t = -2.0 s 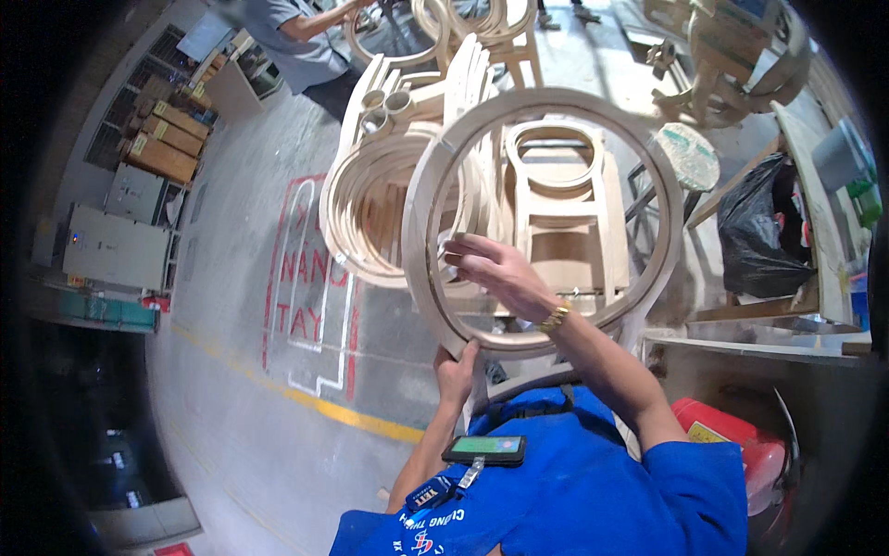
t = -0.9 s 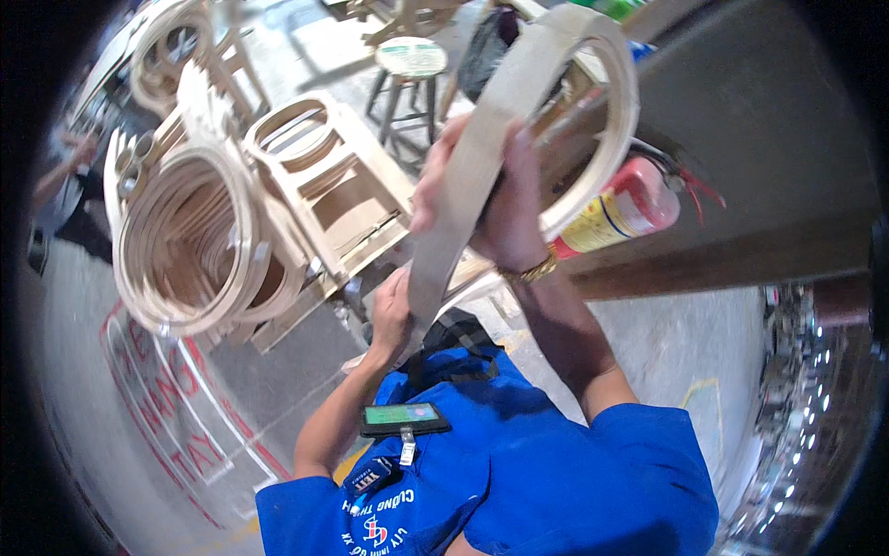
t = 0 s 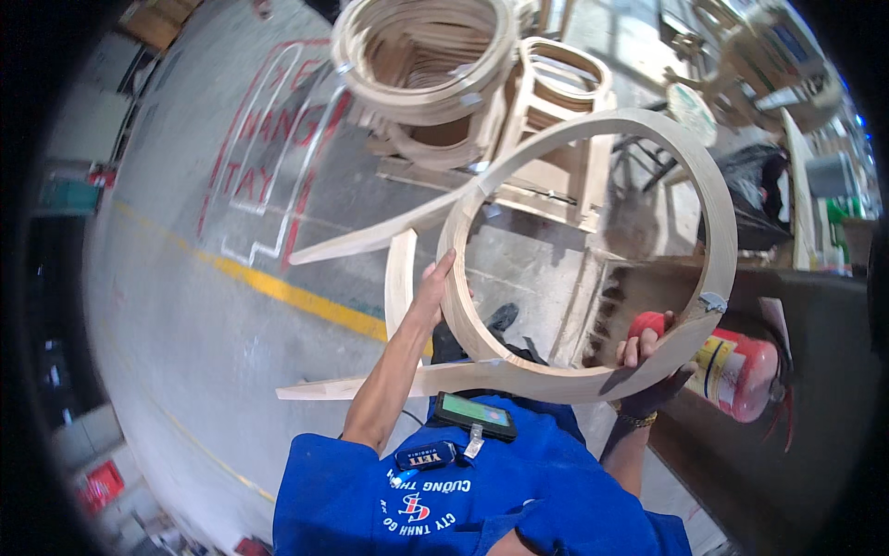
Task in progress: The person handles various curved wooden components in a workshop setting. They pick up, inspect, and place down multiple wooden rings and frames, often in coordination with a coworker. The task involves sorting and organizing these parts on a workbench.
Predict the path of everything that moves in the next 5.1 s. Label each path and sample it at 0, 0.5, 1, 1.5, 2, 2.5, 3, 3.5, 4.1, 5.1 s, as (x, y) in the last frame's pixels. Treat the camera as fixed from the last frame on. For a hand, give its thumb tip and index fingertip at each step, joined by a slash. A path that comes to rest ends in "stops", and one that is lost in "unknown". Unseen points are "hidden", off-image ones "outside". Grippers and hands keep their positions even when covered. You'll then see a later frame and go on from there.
wooden chair back frame with round ring: (456, 289) (380, 252) (329, 249) (326, 246) (304, 235) (308, 267) (306, 283) (293, 269) (312, 257) (383, 258)
left hand: (452, 249)/(461, 264) (369, 262)/(355, 256) (330, 282)/(306, 265) (327, 268)/(303, 254) (301, 232)/(296, 228) (294, 232)/(304, 235) (289, 256)/(302, 254) (272, 241)/(289, 236) (296, 224)/(323, 228) (375, 231)/(403, 243)
right hand: (689, 364)/(666, 310) (577, 259)/(564, 257) (309, 185)/(297, 153) (292, 130)/(289, 119) (488, 210)/(495, 186) (475, 264)/(504, 228) (366, 312)/(378, 304) (452, 204)/(470, 166) (371, 314)/(336, 236) (370, 284)/(306, 251)

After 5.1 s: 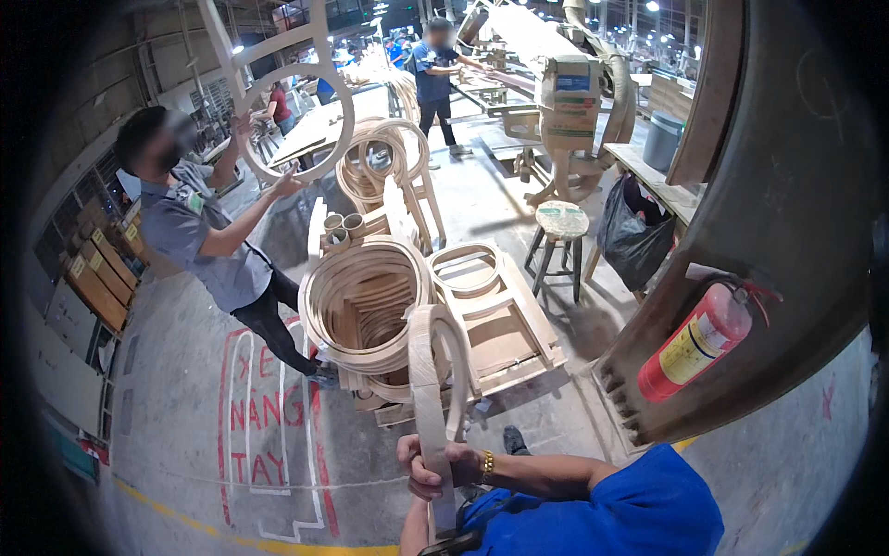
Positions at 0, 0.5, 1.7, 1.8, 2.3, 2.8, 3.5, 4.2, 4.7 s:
wooden chair back frame with round ring: (438, 466) (487, 417) (524, 323) (521, 323) (503, 319) (479, 295) (471, 281) stops
left hand: (417, 454)/(441, 454) (455, 499)/(430, 475) (475, 347)/(462, 348) (469, 344)/(463, 351) (468, 343)/(467, 359) (486, 323)/(481, 329) (403, 402)/(400, 409) (396, 408)/(391, 415) (420, 411)/(415, 416)
right hand: (457, 451)/(404, 458) (451, 426)/(440, 414) (612, 332)/(599, 330) (599, 333)/(587, 339) (549, 320)/(553, 330) (516, 308)/(523, 306) (494, 351)/(497, 350) (505, 373)/(504, 376) (537, 394)/(538, 395)

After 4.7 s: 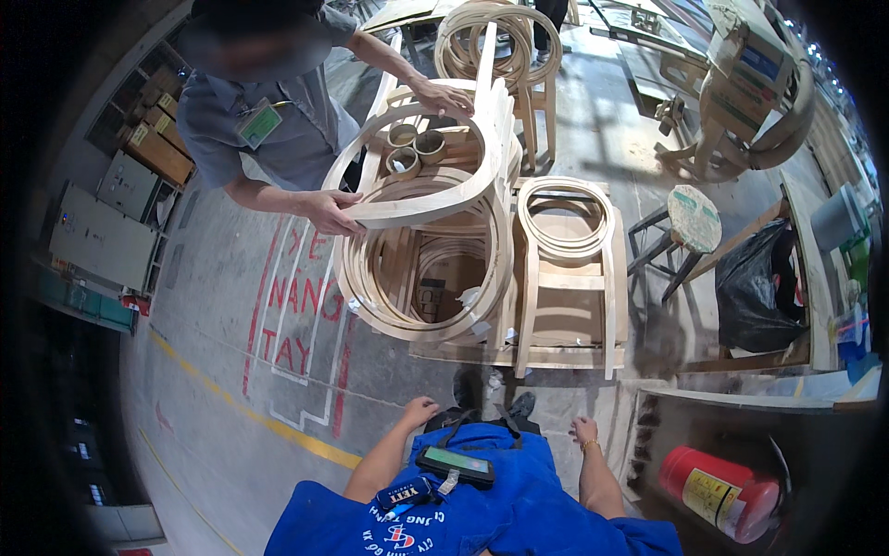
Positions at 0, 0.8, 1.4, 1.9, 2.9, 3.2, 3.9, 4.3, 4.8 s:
left hand: (442, 402)/(437, 400) (437, 402)/(432, 399) (437, 401)/(432, 397) (436, 408)/(432, 406) (428, 381)/(426, 380) (415, 364)/(415, 366) (406, 342)/(414, 334) (401, 336)/(407, 321) (399, 336)/(404, 316)
right hand: (571, 418)/(571, 416) (556, 414)/(556, 412) (549, 403)/(550, 400) (551, 402)/(551, 398) (571, 407)/(572, 405) (553, 402)/(556, 401) (497, 397)/(510, 396) (491, 388)/(503, 387) (489, 388)/(499, 386)

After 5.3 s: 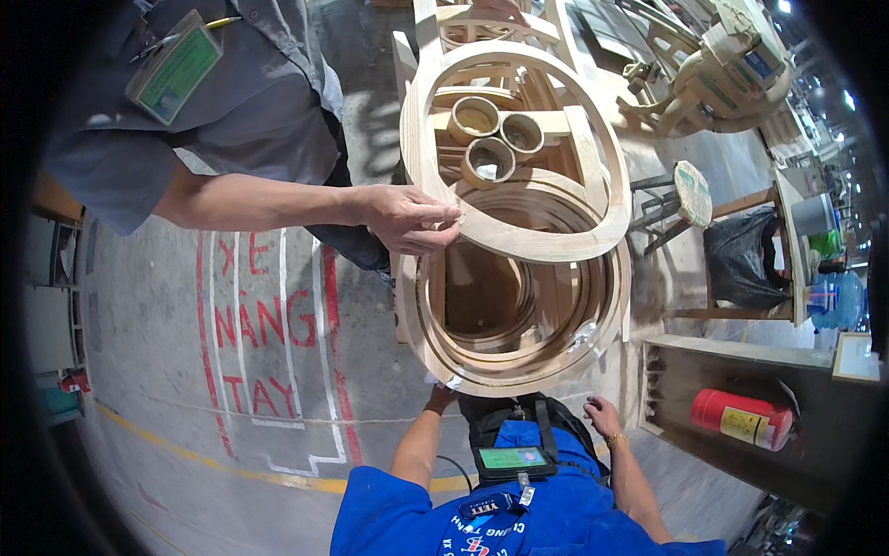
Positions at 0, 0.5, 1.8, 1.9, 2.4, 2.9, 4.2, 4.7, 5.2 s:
left hand: (470, 375)/(468, 354) (469, 379)/(467, 358) (468, 378)/(465, 355) (469, 376)/(465, 355) (473, 382)/(478, 362) (467, 373)/(461, 364) (477, 396)/(469, 396) (449, 375)/(442, 380) (563, 368)/(560, 344)
right hand: (586, 405)/(587, 399) (581, 406)/(583, 398) (579, 406)/(580, 398) (579, 405)/(580, 397) (576, 403)/(578, 394) (578, 394)/(578, 388) (591, 393)/(587, 389) (594, 385)/(591, 379) (590, 397)/(588, 393)

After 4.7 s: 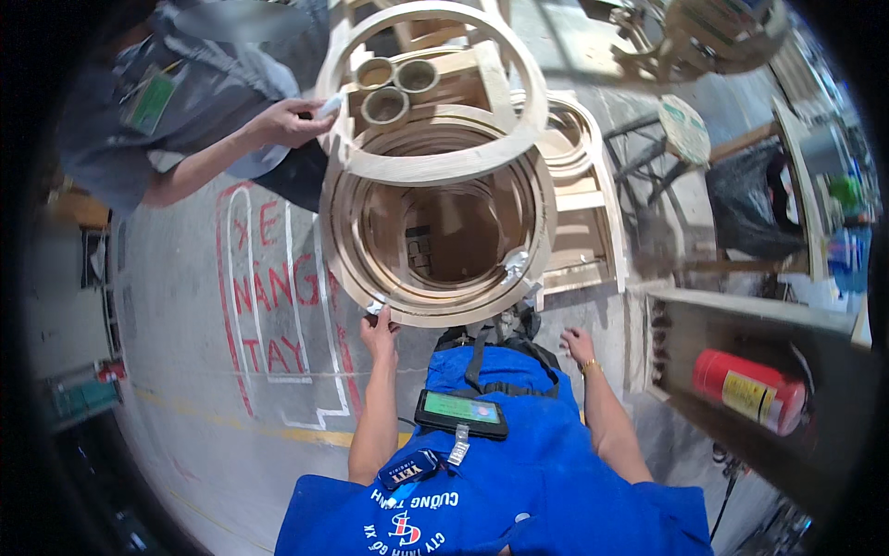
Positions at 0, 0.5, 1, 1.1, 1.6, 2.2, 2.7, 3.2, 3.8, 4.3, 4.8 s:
left hand: (385, 306)/(382, 311) (501, 303)/(493, 276) (507, 289)/(493, 265) (512, 280)/(499, 252) (498, 295)/(490, 275) (477, 313)/(466, 305) (477, 311)/(467, 297) (477, 309)/(467, 296) (493, 314)/(479, 289) stops
right hand: (561, 331)/(561, 326) (560, 346)/(561, 342) (567, 369)/(565, 366) (566, 369)/(563, 366) (579, 360)/(579, 356) (584, 317)/(584, 311) (575, 325)/(574, 320) (580, 307)/(579, 304) (587, 311)/(586, 304) stops

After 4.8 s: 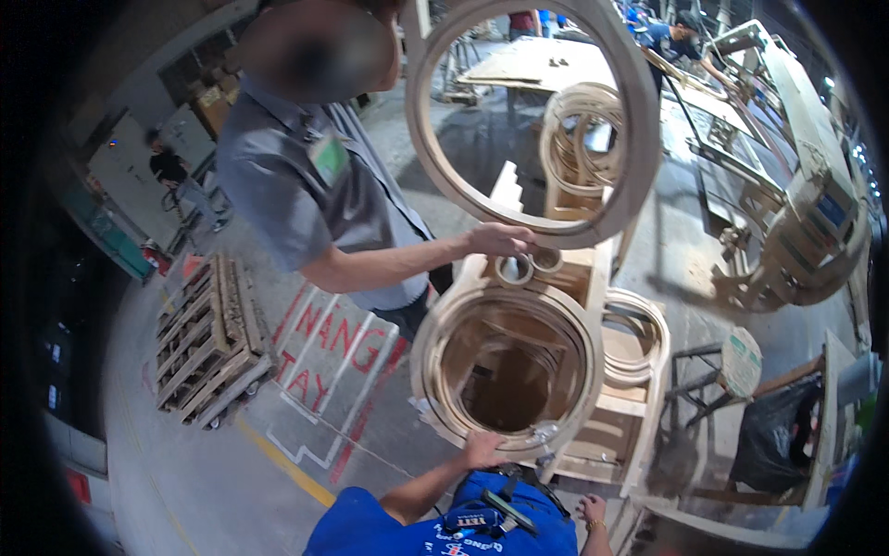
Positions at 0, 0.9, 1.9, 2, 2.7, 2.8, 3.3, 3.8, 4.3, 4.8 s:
wooden chair back frame with round ring: (622, 379) (622, 379) (622, 379) (622, 379) (622, 379) (622, 379) (626, 382) (704, 417) (717, 423) (719, 426)
left hand: (510, 462)/(506, 440) (511, 463)/(509, 441) (552, 486)/(557, 478) (560, 486)/(565, 478) (584, 456)/(578, 439) (589, 429)/(578, 412) (585, 399)/(572, 388) (637, 343)/(634, 342) (642, 326)/(634, 330) (643, 322)/(639, 331)
right hand: (581, 497)/(583, 492) (564, 515)/(567, 512) outside/(599, 553) outside/(600, 554) (634, 446)/(644, 434) (643, 416)/(659, 405) (651, 408)/(659, 404) (721, 462)/(744, 442) (740, 463)/(777, 434) (742, 469)/(779, 442)

